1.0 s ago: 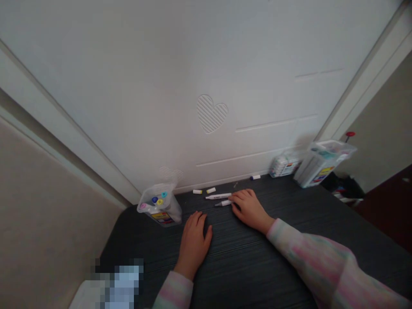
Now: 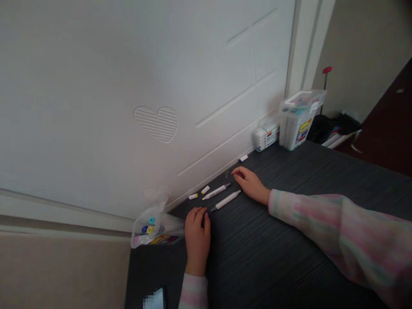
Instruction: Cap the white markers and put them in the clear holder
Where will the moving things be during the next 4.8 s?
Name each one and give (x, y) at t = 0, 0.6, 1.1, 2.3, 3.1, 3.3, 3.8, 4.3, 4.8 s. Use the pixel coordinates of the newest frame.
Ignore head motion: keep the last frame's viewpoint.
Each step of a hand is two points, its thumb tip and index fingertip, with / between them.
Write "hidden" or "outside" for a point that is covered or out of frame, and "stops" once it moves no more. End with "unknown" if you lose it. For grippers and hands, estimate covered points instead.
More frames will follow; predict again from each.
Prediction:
white dual-tip marker: (216, 191) (220, 188) (227, 187) (230, 185) (200, 221) (203, 225) (212, 229) stops
white cap with yellow end: (194, 197) (194, 197) (194, 197) (196, 191) (143, 216) (141, 217) (157, 211) (159, 213) (159, 215)
left hand: (206, 215)/(207, 209) (215, 194)/(218, 191) (226, 190)/(226, 188) (197, 193)/(197, 189) (130, 212)/(136, 206) (132, 211)/(137, 211) (150, 203)/(154, 209) (145, 207)/(152, 205) (151, 209)/(154, 206)
right hand: (231, 174)/(231, 173) (232, 175)/(232, 175) (231, 187)/(224, 182) (233, 185)/(227, 182) (178, 238)/(181, 229) (183, 259)/(183, 233) (196, 261)/(202, 252) (196, 261)/(203, 254) (198, 260)/(208, 254)

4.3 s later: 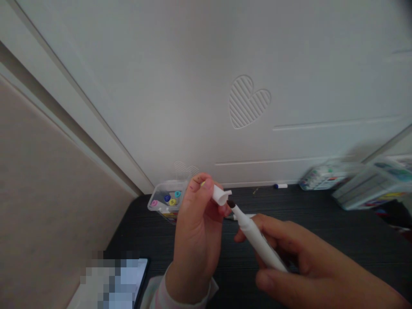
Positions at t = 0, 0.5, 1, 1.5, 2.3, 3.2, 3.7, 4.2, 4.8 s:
white dual-tip marker: (265, 250) (262, 248) (248, 227) (258, 206) (277, 209) (314, 199) (331, 200) (321, 214) hidden
white cap with yellow end: (218, 194) (224, 197) (228, 199) (247, 206) (270, 212) (328, 190) (356, 186) (354, 199) (301, 240)
left hand: (209, 180)/(211, 180) (222, 187)/(217, 183) (222, 189)/(229, 183) (255, 214)/(252, 201) (263, 206)/(253, 227) unknown
right hand: (251, 278)/(246, 269) (250, 276)/(250, 271) (237, 238)/(239, 238) (251, 208)/(241, 207) (261, 201)/(252, 197) (334, 178)/(307, 216) (372, 168)/(333, 218) (359, 181)/(321, 209) (308, 241)/(264, 228)

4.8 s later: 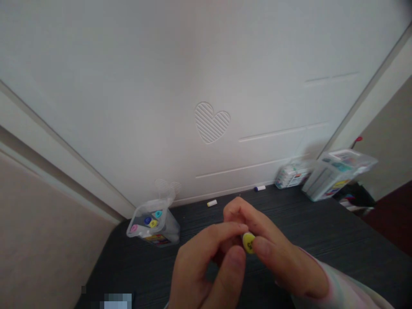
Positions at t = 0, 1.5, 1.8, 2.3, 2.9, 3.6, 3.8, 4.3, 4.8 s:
white cap with yellow end: (249, 243) (235, 247) (234, 250) (231, 254) (232, 246) (233, 243) (233, 242) (232, 242) hidden
left hand: (239, 248)/(248, 233) (218, 231)/(230, 241) (213, 224)/(222, 222) (211, 224)/(225, 219) (212, 224)/(226, 218) (213, 220)/(219, 206) (212, 219)/(220, 207) (214, 220)/(223, 209) (214, 219)/(226, 211)
right hand: (251, 243)/(230, 236) (229, 240)/(227, 251) (226, 258)/(213, 258) (224, 266)/(222, 256) (225, 251)/(222, 248) (224, 247)/(226, 246) (224, 248)/(226, 247) (224, 244)/(227, 247) (227, 240)/(229, 247)

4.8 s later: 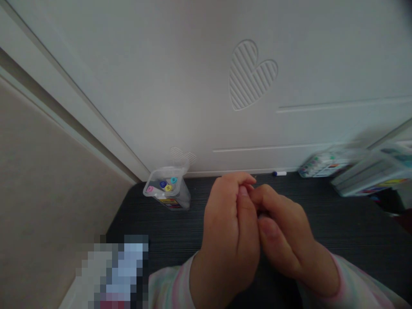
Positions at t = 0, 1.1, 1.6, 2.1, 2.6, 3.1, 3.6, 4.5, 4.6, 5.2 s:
white cap with yellow end: hidden (269, 222) (283, 203) (282, 202) (282, 202) (281, 200) stops
white marker with dark blue cap: (164, 184) hidden hidden (153, 173) stops
white marker with yellow cap: (169, 187) (169, 187) (169, 187) (169, 187) (169, 187) (169, 187) (168, 174) (167, 175) hidden hidden
left hand: (242, 192)/(257, 186) (171, 175)/(166, 165) (162, 177)/(159, 168) (159, 173)/(155, 167) (142, 180)/(146, 181) (159, 184)/(162, 182) (166, 179)/(170, 173) (166, 179)/(167, 173) stops
right hand: (259, 215)/(256, 223) (264, 208)/(264, 215) (282, 189)/(271, 201) (284, 189)/(269, 198) (284, 189)/(268, 197) (283, 189)/(266, 196) (282, 187)/(265, 195) (279, 187)/(262, 197) stops

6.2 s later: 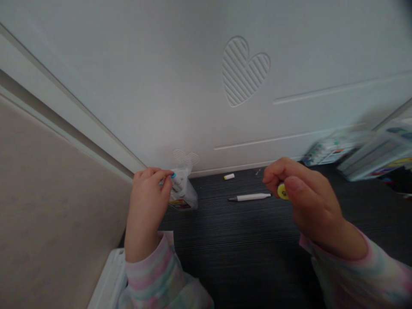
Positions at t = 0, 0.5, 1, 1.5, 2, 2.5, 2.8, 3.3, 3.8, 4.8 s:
left hand: (170, 176)/(173, 174) (175, 176)/(175, 171) (174, 175)/(174, 173) (158, 179)/(160, 177) (162, 186)/(164, 181) (172, 183)/(173, 175) (174, 185)/(174, 178) (172, 184)/(172, 176) (177, 187)/(177, 179) (161, 186)/(162, 185)

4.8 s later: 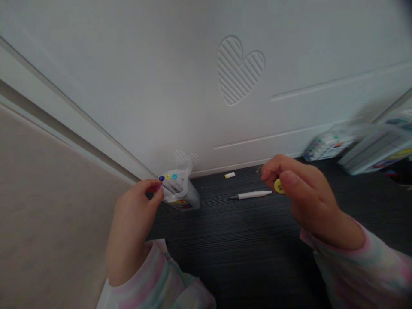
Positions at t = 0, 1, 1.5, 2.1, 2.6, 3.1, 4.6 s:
white dual-tip marker: hidden (298, 178) (345, 152) (369, 146) (365, 145) (341, 155) (246, 182)
white cap with yellow end: (279, 185) (315, 172) (408, 122) outside outside (406, 128) hidden
white cap with yellow end: (230, 175) (230, 175) (230, 175) (231, 176) (230, 180) (263, 182) hidden
left hand: (162, 187)/(163, 186) (162, 177)/(159, 174) (230, 176)/(233, 176) (227, 183)/(230, 180) (226, 184)/(231, 182) (248, 192)/(252, 185) (214, 192)/(205, 178)
right hand: (275, 173)/(266, 188) (314, 148)/(289, 178) outside/(370, 141) outside outside/(411, 131) outside/(381, 141) (277, 160)/(262, 167)

